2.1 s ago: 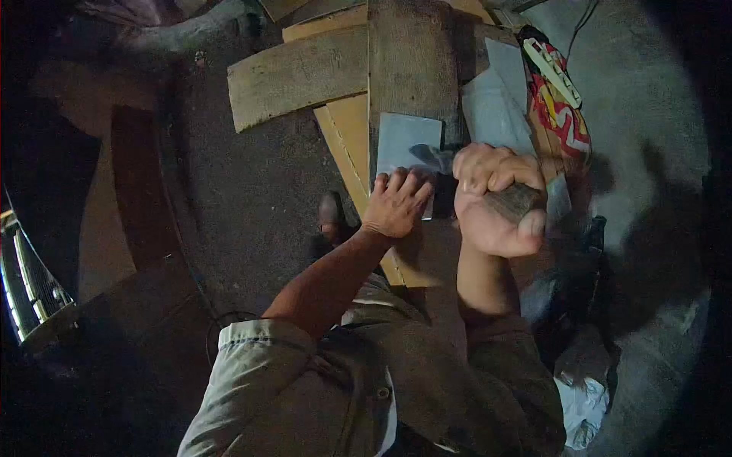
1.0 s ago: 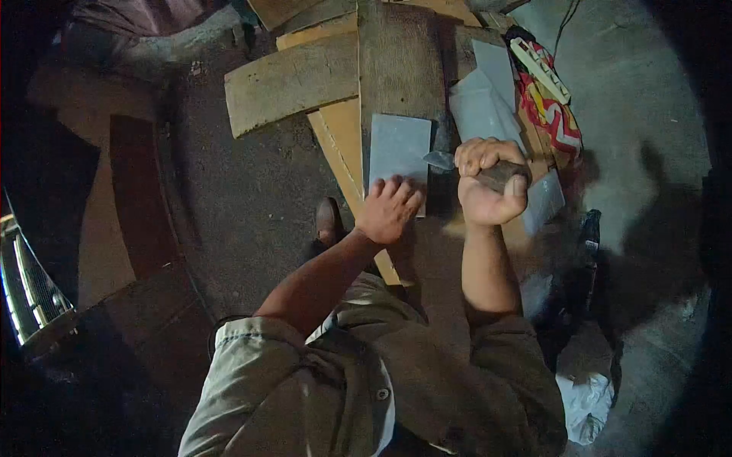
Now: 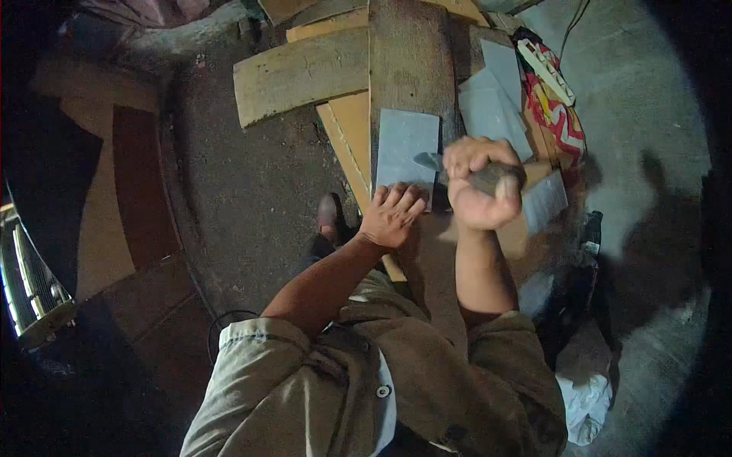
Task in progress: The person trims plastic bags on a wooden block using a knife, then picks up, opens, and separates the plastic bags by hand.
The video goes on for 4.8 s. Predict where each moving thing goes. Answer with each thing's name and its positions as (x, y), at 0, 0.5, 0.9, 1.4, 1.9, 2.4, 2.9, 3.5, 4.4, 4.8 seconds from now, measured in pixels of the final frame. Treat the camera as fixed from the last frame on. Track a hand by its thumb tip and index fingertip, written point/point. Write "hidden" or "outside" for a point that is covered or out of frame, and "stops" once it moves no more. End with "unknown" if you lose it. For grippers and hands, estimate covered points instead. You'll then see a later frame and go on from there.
wooden-handled knife: (455, 169) (474, 183) (437, 190) (440, 173) (464, 181) (438, 187) (467, 189) (434, 210) (468, 201) (438, 226)
left hand: (412, 218)/(418, 198) (416, 212)/(423, 191) (402, 235)/(412, 207) (406, 234)/(416, 199) (401, 230)/(415, 199) (401, 233)/(414, 198) (403, 231)/(415, 197) (403, 239)/(408, 218) (403, 238)/(410, 218) (399, 239)/(406, 223)
right hand: (518, 188)/(475, 165) (536, 207)/(501, 181) (513, 229)/(469, 196) (505, 191)/(466, 167) (528, 202)/(489, 180) (501, 209)/(462, 185) (529, 209)/(492, 189) (504, 248)/(458, 217) (529, 228)/(492, 203) (508, 272)/(465, 238)

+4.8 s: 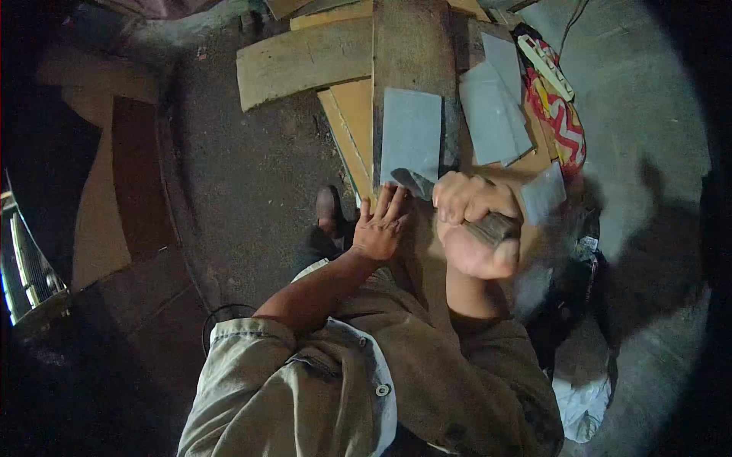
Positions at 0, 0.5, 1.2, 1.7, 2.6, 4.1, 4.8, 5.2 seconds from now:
wooden-handled knife: (441, 199) (449, 185) (485, 194) (441, 206) (468, 200) (442, 166) (432, 91) (443, 151)
left hand: (399, 226)/(406, 211) (399, 223)/(409, 204) (400, 209)/(413, 183) (394, 165)/(397, 131) (394, 166)/(397, 131) (409, 221)/(413, 190) stops
right hand: (514, 245)/(469, 212) (514, 209)/(472, 187) (550, 226)/(515, 200) (517, 252)/(471, 220) (534, 233)/(495, 205) (513, 196)/(467, 168) (497, 92)/(455, 85) (507, 173)/(463, 152)

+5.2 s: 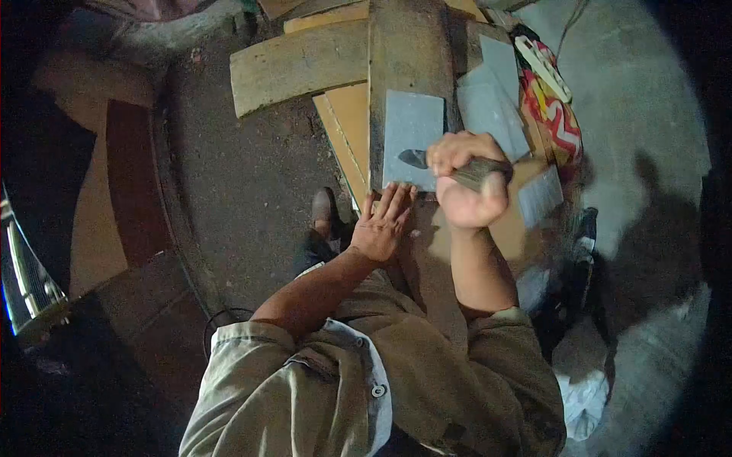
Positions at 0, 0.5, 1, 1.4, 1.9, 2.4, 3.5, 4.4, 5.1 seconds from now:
wooden-handled knife: (441, 165) (492, 239) (487, 218) (483, 184) (481, 129) (506, 181) hidden (474, 247) (474, 247)
flat rectangular stack of plastic bags: (413, 138) (413, 138) (413, 138) (413, 138) (413, 138) (413, 138) (417, 183) (495, 117) (495, 117)
right hand: (507, 188)/(462, 164) (550, 289)/(523, 255) (555, 281)/(519, 236) (551, 221)/(516, 193) (534, 142)/(499, 123) (552, 172)/(529, 159) (447, 250)/(480, 218) (529, 176)/(536, 174) (550, 196)/(564, 195)

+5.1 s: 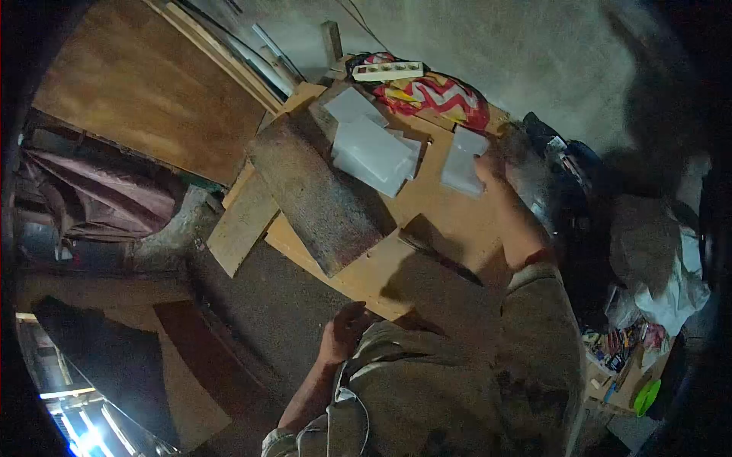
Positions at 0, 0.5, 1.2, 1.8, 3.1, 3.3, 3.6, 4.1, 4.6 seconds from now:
bundle of long translucent plastic bags: (464, 161) (466, 163) (439, 173) (282, 304) (236, 379) (224, 378) (223, 373) (221, 367) (209, 383)
left hand: (364, 317)/(361, 305) (365, 317)/(362, 306) (339, 331)/(341, 319) (309, 374)/(323, 353) (216, 380)/(226, 366) (204, 378)/(215, 362) (200, 371)/(212, 355) (199, 366)/(212, 352) (195, 370)/(200, 362)
right hand: (475, 154)/(487, 139) (474, 146)/(480, 132) (462, 167)/(467, 151) (301, 322)/(306, 301) (239, 386)/(239, 371) (245, 405)/(236, 388) (251, 409)/(240, 395) (254, 407)/(244, 393) (234, 426)/(220, 422)

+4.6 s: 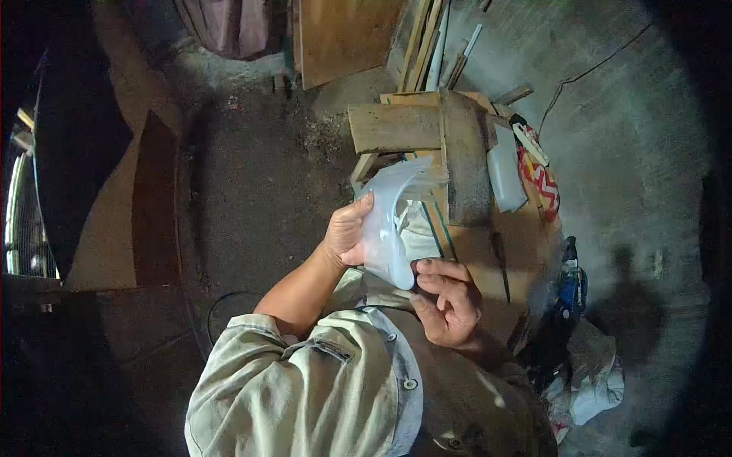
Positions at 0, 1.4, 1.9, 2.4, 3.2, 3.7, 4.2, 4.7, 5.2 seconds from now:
bundle of long translucent plastic bags: (390, 222) (385, 239) (418, 235) (460, 229) (477, 231) (473, 216) (459, 200) (460, 190) (503, 201)
left hand: (360, 192)/(393, 190) (369, 221)/(387, 224) (400, 214)/(414, 219) (427, 216)/(434, 232) (461, 225)/(462, 229) (473, 207)/(473, 211) (444, 167)/(438, 168) (440, 162)/(435, 160) (492, 238)/(476, 246)
right hand: (415, 297)/(424, 280) (404, 283)/(411, 265) (438, 269)/(442, 262) (483, 235)/(489, 232) (493, 226)/(487, 224) (481, 224)/(481, 210) (477, 235)/(478, 224) (495, 217)/(491, 219) (524, 197)/(505, 186)

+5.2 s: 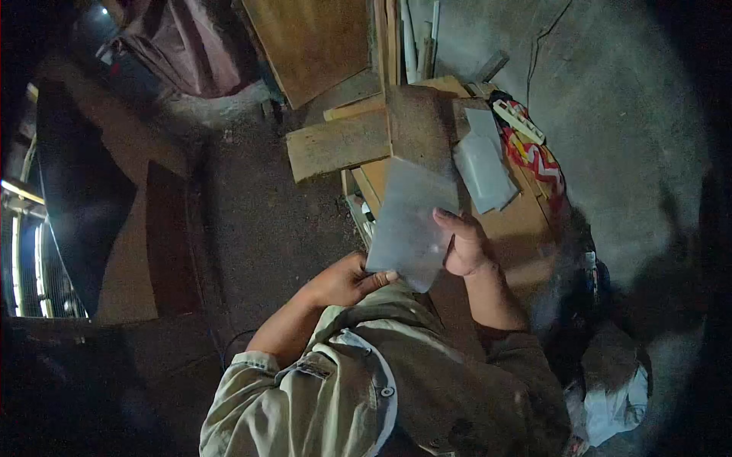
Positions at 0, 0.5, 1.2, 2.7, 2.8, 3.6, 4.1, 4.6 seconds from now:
bundle of long translucent plastic bags: (412, 224) (422, 216) (465, 231) (394, 226) (390, 225) (362, 221) (363, 215) (354, 230)
left hand: (395, 275)/(386, 282) (386, 270)/(392, 255) (332, 220)/(354, 210) (387, 213)/(393, 213) (373, 202)/(384, 202) (284, 188)/(310, 179) (280, 190)/(303, 181) (266, 194)/(284, 180)
right hand: (438, 215)/(418, 202) (438, 217)/(432, 196) (471, 198)/(472, 175) (404, 235)/(405, 212) (403, 242)/(404, 217) (420, 242)/(430, 216) (418, 237)/(420, 222) (468, 269)/(451, 221)

